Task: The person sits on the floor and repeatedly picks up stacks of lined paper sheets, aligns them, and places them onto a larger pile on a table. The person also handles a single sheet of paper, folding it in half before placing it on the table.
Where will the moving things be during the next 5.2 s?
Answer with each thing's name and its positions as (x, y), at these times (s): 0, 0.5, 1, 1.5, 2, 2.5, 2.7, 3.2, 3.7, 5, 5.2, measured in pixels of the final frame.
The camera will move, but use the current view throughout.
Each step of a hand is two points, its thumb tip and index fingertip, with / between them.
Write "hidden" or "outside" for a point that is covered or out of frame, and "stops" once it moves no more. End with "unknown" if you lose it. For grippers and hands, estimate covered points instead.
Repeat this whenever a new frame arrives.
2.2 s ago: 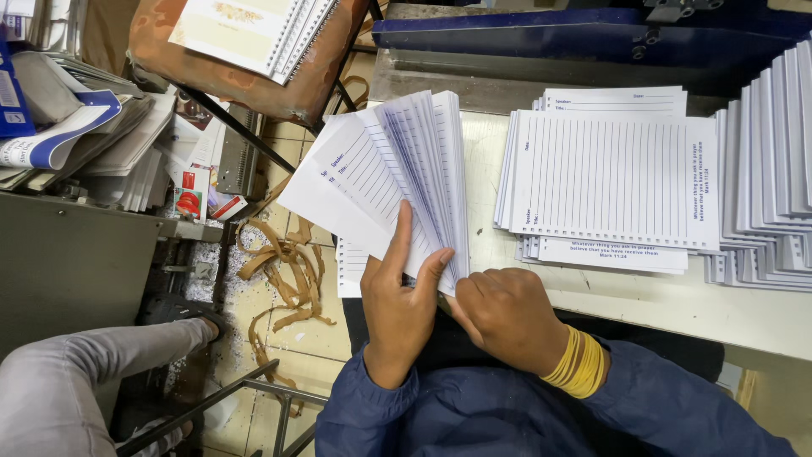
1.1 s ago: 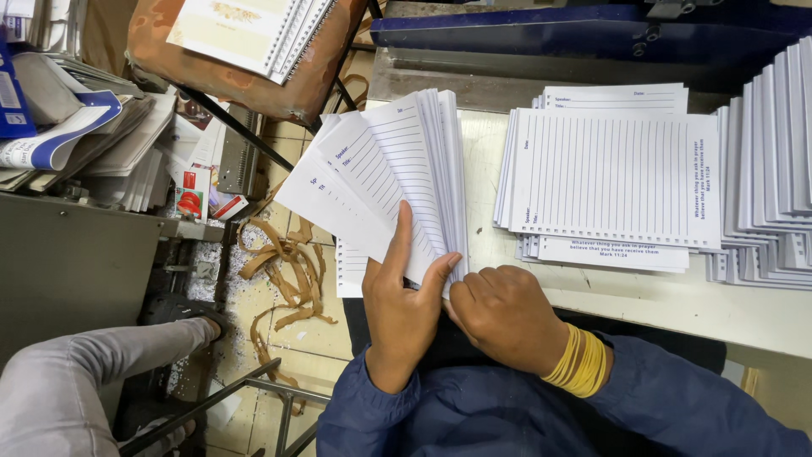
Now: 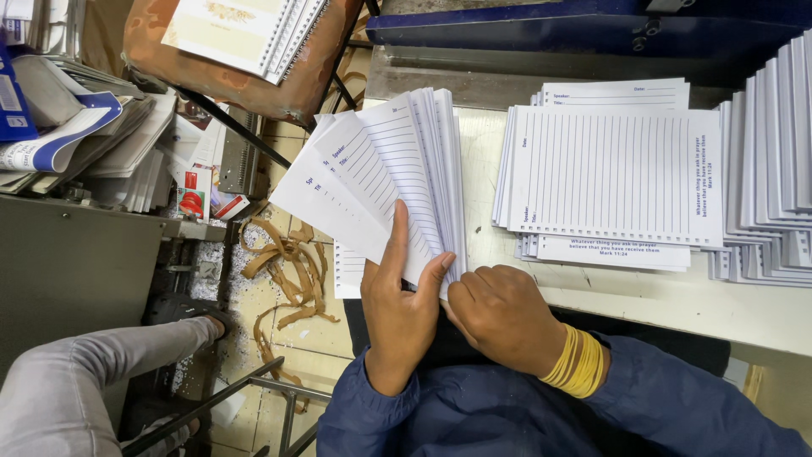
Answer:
left hand: (459, 263)/(402, 211) (455, 262)/(399, 210) (451, 262)/(399, 211) (432, 233)/(384, 177) (469, 259)/(395, 196) (460, 257)/(389, 198) (459, 256)/(390, 198) (417, 253)/(389, 197) (462, 260)/(408, 210) (433, 235)/(386, 185) (414, 249)/(411, 202)

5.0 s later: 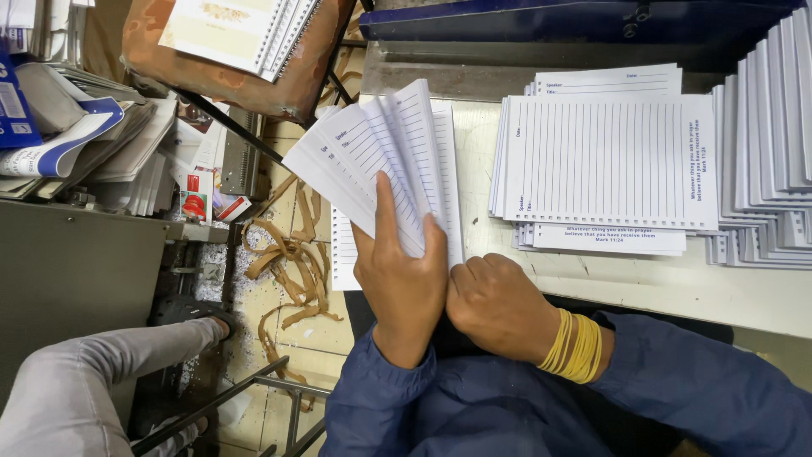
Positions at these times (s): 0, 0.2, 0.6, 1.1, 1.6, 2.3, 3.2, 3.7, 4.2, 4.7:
batch of lined punched sheets: (373, 163) (367, 162) (371, 166) (370, 165) (369, 166) (370, 166) (370, 165) (378, 167) (522, 276) (633, 319)
left hand: (427, 225)/(379, 176) (408, 239)/(403, 192) (462, 245)/(389, 193) (460, 241)/(389, 190) (458, 240)/(387, 187) (456, 235)/(389, 182) (451, 231)/(390, 181) (434, 245)/(330, 207) (433, 312)/(436, 283) (538, 313)/(555, 300)
right hand: (450, 298)/(469, 306) (449, 297)/(466, 305) (447, 296)/(464, 302) (443, 293)/(465, 305) (440, 294)/(464, 304) (439, 294)/(463, 304) (439, 296)/(462, 303) (381, 247)/(397, 186) (591, 301)/(572, 265) (657, 340)/(631, 298)

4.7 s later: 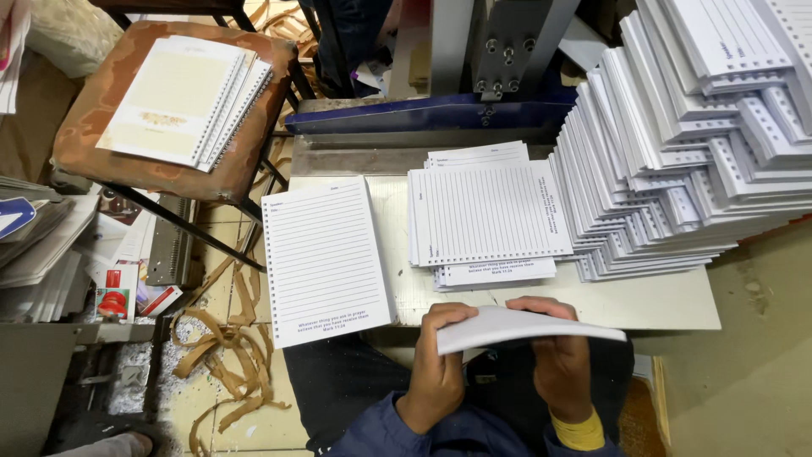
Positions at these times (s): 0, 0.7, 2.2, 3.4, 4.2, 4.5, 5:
batch of lined punched sheets: (527, 329) (517, 285) (494, 210) stops
batch of lined punched sheets: (325, 260) (325, 260) (325, 260) (315, 248) stops
left hand: (454, 337)/(465, 323) (456, 334)/(459, 322) (311, 309)/(319, 296) (325, 275)/(344, 270) (365, 283)/(334, 275) (365, 281)/(333, 277) (357, 280)/(314, 270)
right hand: (542, 339)/(523, 313) (536, 325)/(537, 299) (416, 332)/(434, 351) (374, 332)/(399, 340) stops

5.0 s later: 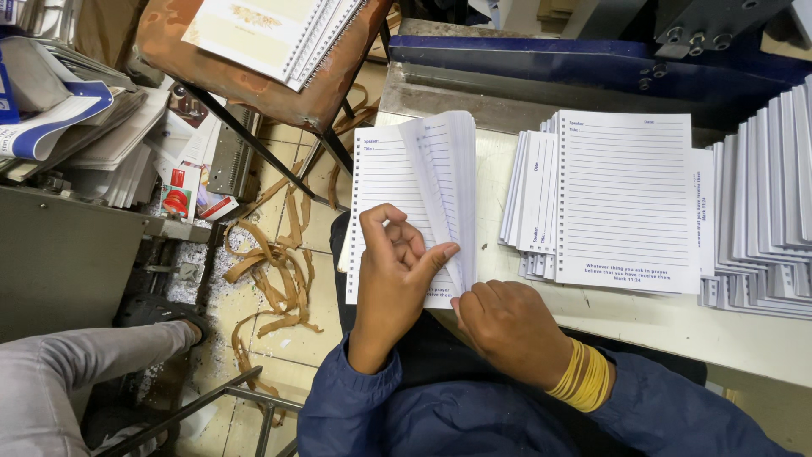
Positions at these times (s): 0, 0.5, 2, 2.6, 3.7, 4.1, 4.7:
left hand: (453, 253)/(406, 230) (465, 265)/(439, 256) (464, 270)/(426, 212) (468, 281)/(427, 224) (474, 282)/(426, 225) (472, 277)/(428, 219) (466, 277)/(426, 221)

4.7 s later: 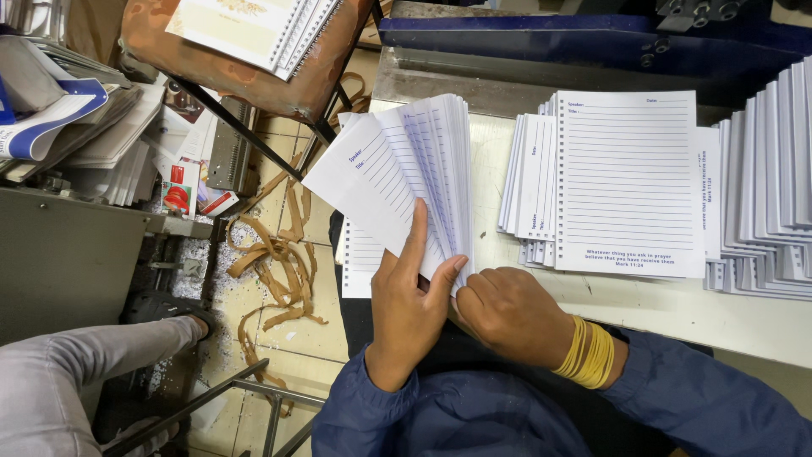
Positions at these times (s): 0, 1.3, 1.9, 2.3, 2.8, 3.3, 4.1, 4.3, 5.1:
left hand: (460, 266)/(418, 211) (438, 267)/(396, 211) (470, 259)/(420, 203) (461, 262)/(417, 213) (476, 265)/(408, 203) (472, 264)/(411, 206) (465, 272)/(412, 219) (470, 267)/(413, 213) (438, 262)/(430, 218)

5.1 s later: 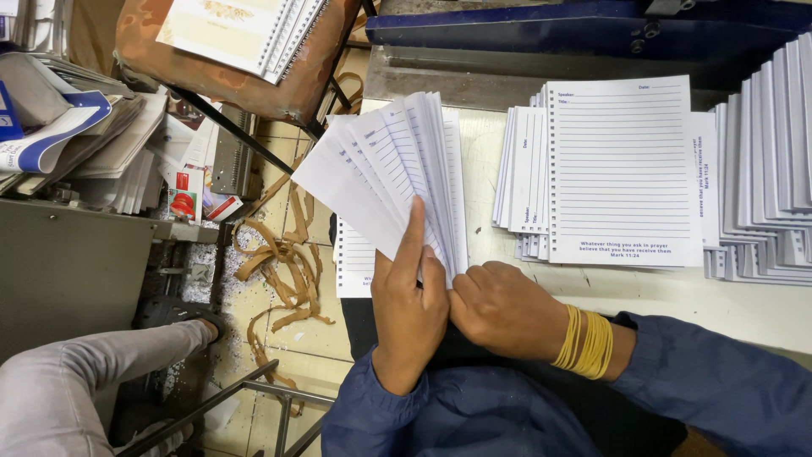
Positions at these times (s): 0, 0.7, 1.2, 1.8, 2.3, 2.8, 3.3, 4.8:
batch of lined punched sheets: (387, 178) (382, 181) (381, 180) (370, 186) (388, 190) (642, 342) (624, 311) (632, 165)
left hand: (428, 260)/(418, 216) (450, 261)/(406, 214) (451, 258)/(407, 213) (448, 258)/(405, 213) (440, 273)/(368, 205) (511, 343)/(542, 325) (535, 319)/(558, 302) (512, 208)/(525, 197)
right hand: (448, 310)/(469, 311) (450, 309)/(467, 313) (446, 309)/(466, 313) (456, 319)/(466, 309) (431, 209)/(414, 193) (669, 338)/(631, 309) (624, 318)/(591, 299) (752, 231)/(784, 191)

